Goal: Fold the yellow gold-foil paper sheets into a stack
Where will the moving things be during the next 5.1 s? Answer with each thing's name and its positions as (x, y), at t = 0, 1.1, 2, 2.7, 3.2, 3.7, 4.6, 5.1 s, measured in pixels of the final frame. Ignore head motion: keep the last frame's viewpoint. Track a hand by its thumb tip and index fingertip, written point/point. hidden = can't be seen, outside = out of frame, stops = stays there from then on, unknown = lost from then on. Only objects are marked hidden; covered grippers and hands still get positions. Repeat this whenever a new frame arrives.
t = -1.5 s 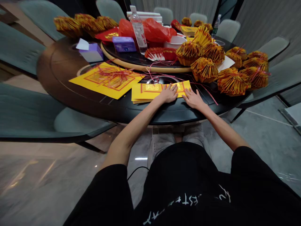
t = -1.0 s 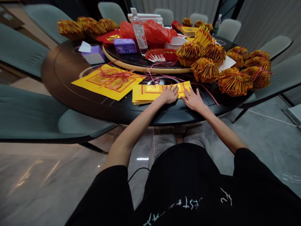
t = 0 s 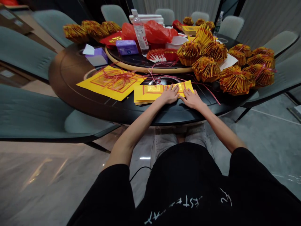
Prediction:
left hand: (178, 94)/(179, 87) (178, 93)/(177, 86) (179, 91)/(178, 84) (166, 71)/(165, 74) (162, 86)/(161, 77) unknown
right hand: (179, 95)/(182, 90) (179, 83)/(183, 87) (184, 69)/(185, 87) (177, 65)/(174, 82) (178, 66)/(173, 80) (162, 83)/(164, 86) (160, 93)/(158, 92) (160, 93)/(160, 94)

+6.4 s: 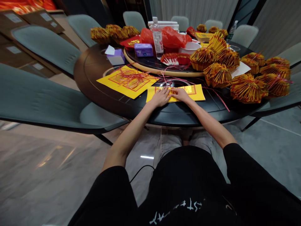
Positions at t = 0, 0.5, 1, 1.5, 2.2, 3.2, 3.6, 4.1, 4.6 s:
left hand: (170, 96)/(170, 89) (170, 96)/(169, 90) (169, 96)/(169, 90) (169, 96)/(170, 90) (176, 86)/(181, 80) (182, 92)/(182, 87) stops
right hand: (170, 95)/(167, 91) (174, 92)/(173, 86) (170, 93)/(172, 89) (169, 94)/(172, 89) (172, 94)/(172, 89) (185, 82)/(184, 79) (193, 88)/(194, 85) stops

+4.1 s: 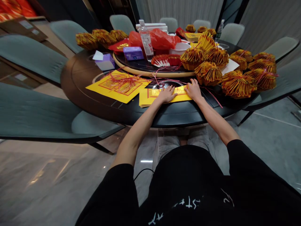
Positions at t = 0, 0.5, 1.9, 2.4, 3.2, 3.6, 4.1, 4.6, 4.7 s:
left hand: (177, 93)/(175, 87) (177, 93)/(175, 87) (177, 94)/(179, 87) (179, 93)/(182, 87) (179, 94)/(181, 89) stops
right hand: (185, 88)/(186, 85) (186, 89)/(186, 85) (194, 97)/(184, 92) (192, 99)/(181, 94) (190, 100)/(180, 98) stops

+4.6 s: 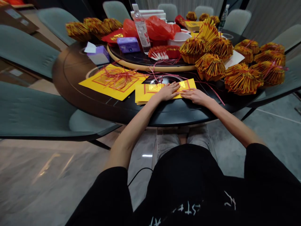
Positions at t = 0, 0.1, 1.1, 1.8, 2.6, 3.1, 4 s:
right hand: (190, 99)/(179, 97) (190, 99)/(179, 98) (191, 101)/(179, 98) (190, 101)/(179, 96) (187, 105)/(179, 95) (186, 105)/(180, 95) (173, 110)/(180, 98)

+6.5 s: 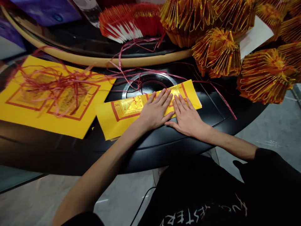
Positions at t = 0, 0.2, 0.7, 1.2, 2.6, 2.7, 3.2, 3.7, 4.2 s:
left hand: (174, 112)/(174, 93) (173, 112)/(174, 93) (173, 112)/(174, 93) (174, 111)/(173, 93) (174, 112)/(174, 94) (175, 112)/(174, 94) (175, 113)/(180, 101) stops
right hand: (162, 122)/(171, 100) (166, 125)/(174, 101) (183, 127)/(190, 106) (169, 124)/(171, 100) (178, 94)/(176, 98) (178, 93)/(176, 98) (178, 95)/(176, 95) (178, 102)/(180, 99) (179, 101)/(180, 97)

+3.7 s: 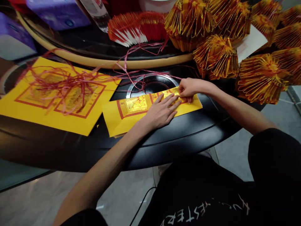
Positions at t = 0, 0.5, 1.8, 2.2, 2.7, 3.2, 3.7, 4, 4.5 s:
left hand: (176, 111)/(181, 102) (176, 112)/(183, 102) (176, 111)/(183, 102) (176, 111)/(182, 103) (176, 111)/(182, 103) (176, 113)/(177, 102) (167, 103)/(170, 95) (164, 101)/(163, 102) (155, 107)/(152, 97)
right hand: (180, 102)/(182, 99) (181, 102)/(182, 98) (189, 103)/(191, 103) (179, 100)/(180, 98) (177, 96)/(176, 95) (185, 107)/(197, 105) (159, 114)/(175, 114) (146, 114)/(153, 123) (164, 107)/(159, 98)

